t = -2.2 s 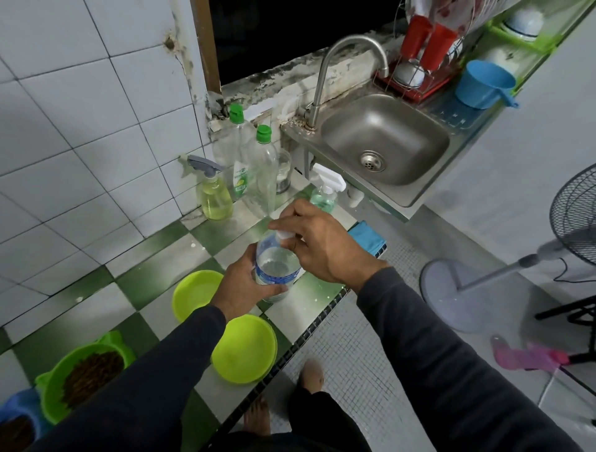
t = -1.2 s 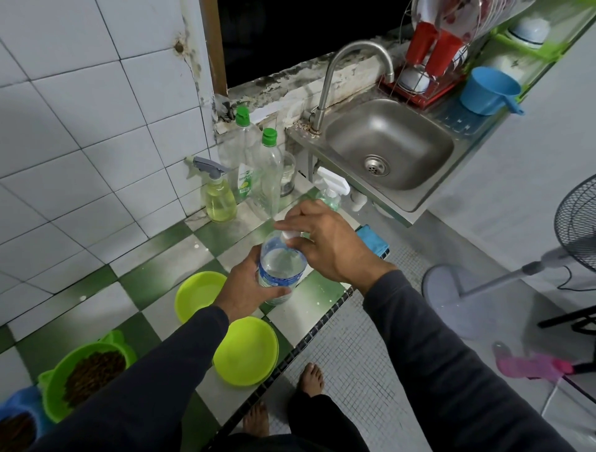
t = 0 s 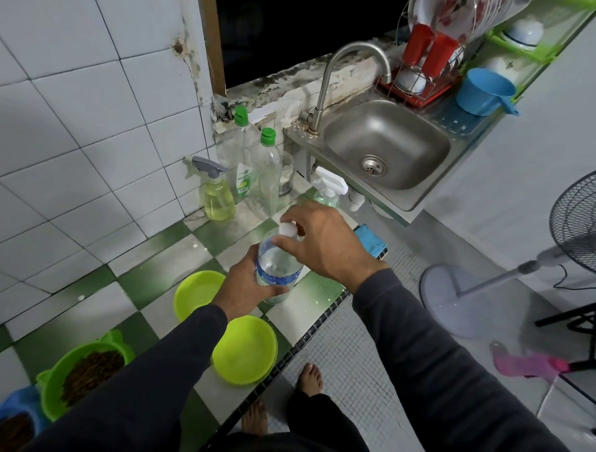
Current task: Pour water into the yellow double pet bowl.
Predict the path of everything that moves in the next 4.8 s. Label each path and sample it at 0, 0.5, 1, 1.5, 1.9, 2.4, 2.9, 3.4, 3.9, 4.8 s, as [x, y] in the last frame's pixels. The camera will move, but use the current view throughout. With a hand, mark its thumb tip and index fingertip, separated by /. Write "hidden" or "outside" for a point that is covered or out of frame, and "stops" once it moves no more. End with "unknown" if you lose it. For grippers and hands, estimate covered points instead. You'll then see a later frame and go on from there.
clear water bottle with blue label: [277, 266] [277, 265] [281, 265] [280, 263] [282, 261] [283, 261] [280, 259] [294, 278] [340, 357] [337, 428]
white bottle cap: [288, 229] [293, 226] [314, 290] [296, 322] stops
left hand: [290, 290]/[275, 251] [291, 290]/[275, 251] [290, 291]/[275, 249] [288, 291]/[273, 249] [291, 289]/[275, 247] [292, 264]/[275, 220] [285, 254]/[272, 218] [294, 275]/[283, 234] [333, 352]/[327, 317] [310, 418]/[290, 382]
right hand: [274, 236]/[282, 221] [286, 231]/[284, 214] [309, 294]/[312, 285] [293, 327]/[295, 315] [284, 323]/[296, 299] [285, 270]/[268, 267] [274, 298]/[287, 265] [279, 321]/[304, 285] [334, 400]/[348, 350] outside/[353, 417]

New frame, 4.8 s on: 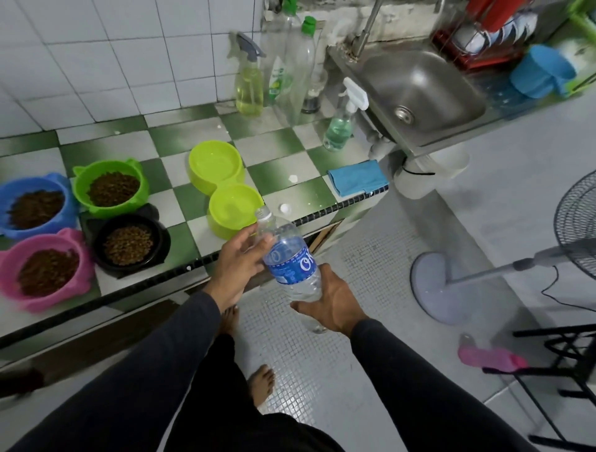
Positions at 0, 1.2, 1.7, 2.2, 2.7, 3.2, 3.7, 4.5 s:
left hand: [273, 235]/[266, 223] [254, 230]/[262, 232] stops

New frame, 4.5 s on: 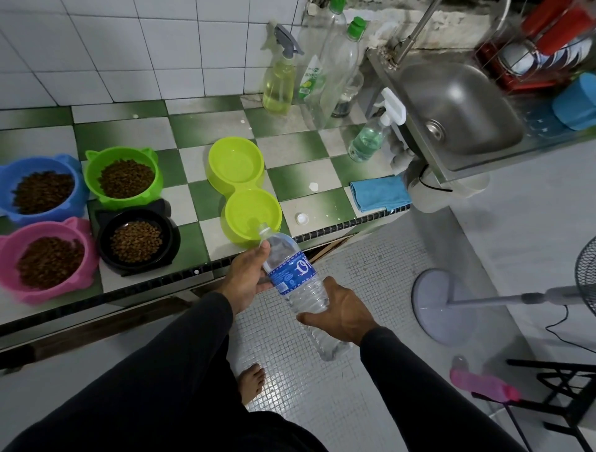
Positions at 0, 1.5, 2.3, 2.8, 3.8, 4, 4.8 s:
clear water bottle with blue label: [298, 282] [298, 282] [298, 275] [293, 233] [292, 212] [291, 211] [287, 213]
left hand: [268, 241]/[276, 246] [267, 241]/[277, 246] [271, 232]/[275, 233] [264, 192]/[269, 191] [257, 173]/[266, 178] [255, 171]/[266, 177] [252, 173]/[264, 184]
right hand: [298, 314]/[314, 291] [297, 314]/[314, 290] [296, 310]/[312, 282] [291, 267]/[306, 243] [297, 241]/[309, 221] [295, 240]/[308, 220] [291, 241]/[305, 223]

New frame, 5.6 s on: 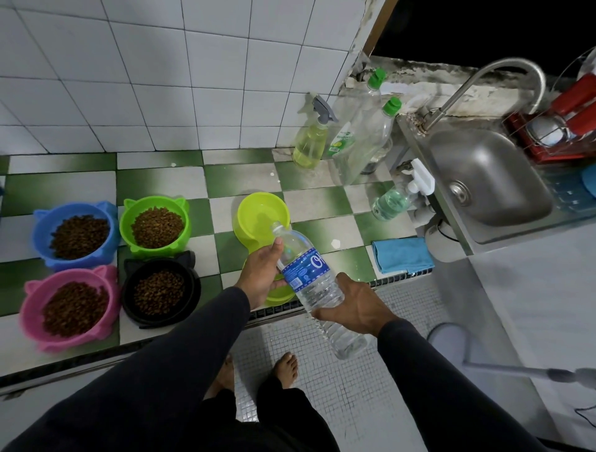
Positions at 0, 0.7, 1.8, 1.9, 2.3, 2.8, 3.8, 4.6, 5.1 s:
clear water bottle with blue label: [311, 281] [310, 281] [311, 279] [311, 277] [324, 256] [353, 221] [344, 216] stops
white bottle cap: [323, 278] [323, 278] [323, 278] [323, 278] [323, 278] [323, 278] [323, 278] [328, 278] [389, 227]
left hand: [280, 238]/[289, 247] [278, 239]/[288, 249] [281, 235]/[290, 245] [284, 232]/[291, 239] [309, 211]/[302, 212] [363, 196]/[352, 162] [358, 218]/[352, 179] [336, 232]/[337, 193] [340, 233]/[339, 193]
right hand: [314, 313]/[328, 291] [311, 313]/[327, 292] [312, 311]/[328, 291] [313, 310]/[329, 290] [319, 294]/[337, 270] [332, 263]/[352, 227] [319, 250]/[338, 225] [323, 282]/[324, 272] [377, 228]/[393, 223]

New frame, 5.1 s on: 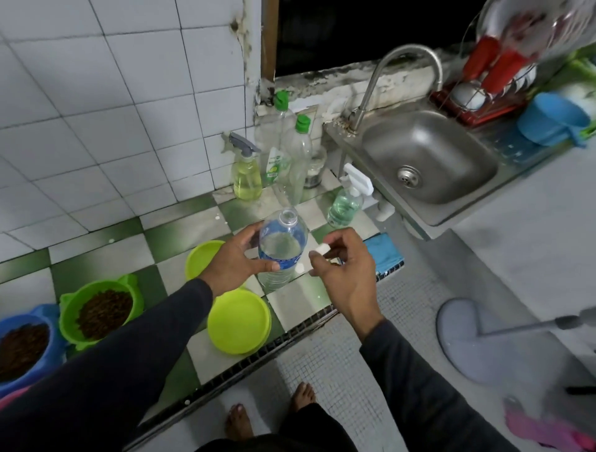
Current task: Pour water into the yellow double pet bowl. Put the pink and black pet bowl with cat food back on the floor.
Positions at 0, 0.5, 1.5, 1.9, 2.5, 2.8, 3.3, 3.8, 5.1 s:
white bottle cap: [321, 250] [290, 212] stops
left hand: [281, 268]/[273, 225] [285, 270]/[275, 227] [283, 269]/[274, 228] [282, 269]/[273, 227] [283, 271]/[272, 229] [284, 270]/[273, 230] [286, 269]/[272, 230] [274, 271]/[258, 233] outside
right hand: [312, 253]/[324, 245] [290, 221]/[287, 207] [270, 224]/[287, 203] [267, 226]/[290, 208] [277, 227]/[276, 208] [262, 229]/[284, 205] [285, 223]/[288, 213] [278, 228]/[284, 200] outside/[113, 405]

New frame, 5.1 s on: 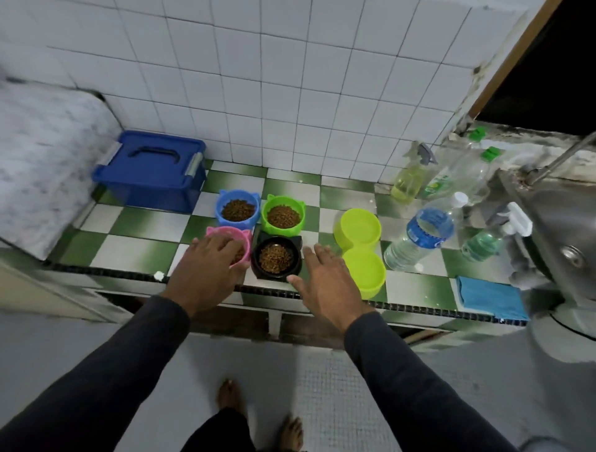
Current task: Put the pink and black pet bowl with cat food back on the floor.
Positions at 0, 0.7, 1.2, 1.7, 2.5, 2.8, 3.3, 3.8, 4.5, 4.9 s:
pink pet bowl with cat food: [229, 246] [229, 246] [227, 254] [228, 257] [226, 252] [219, 237] [174, 210] [30, 213] outside outside
black pet bowl with cat food: [276, 257] [276, 257] [276, 257] [277, 259] [278, 252] [275, 236] [241, 194] [115, 177] outside outside
left hand: [246, 262]/[245, 245] [210, 258]/[208, 245] [204, 253]/[206, 258] [213, 255]/[210, 260] [210, 252]/[201, 242] [200, 236]/[191, 226] [148, 209]/[138, 208] outside outside outside
right hand: [289, 272]/[307, 243] [265, 266]/[285, 259] [278, 269]/[291, 275] [283, 269]/[292, 277] [287, 265]/[299, 262] [285, 248]/[299, 243] [256, 202]/[270, 193] [128, 177]/[147, 166] outside outside

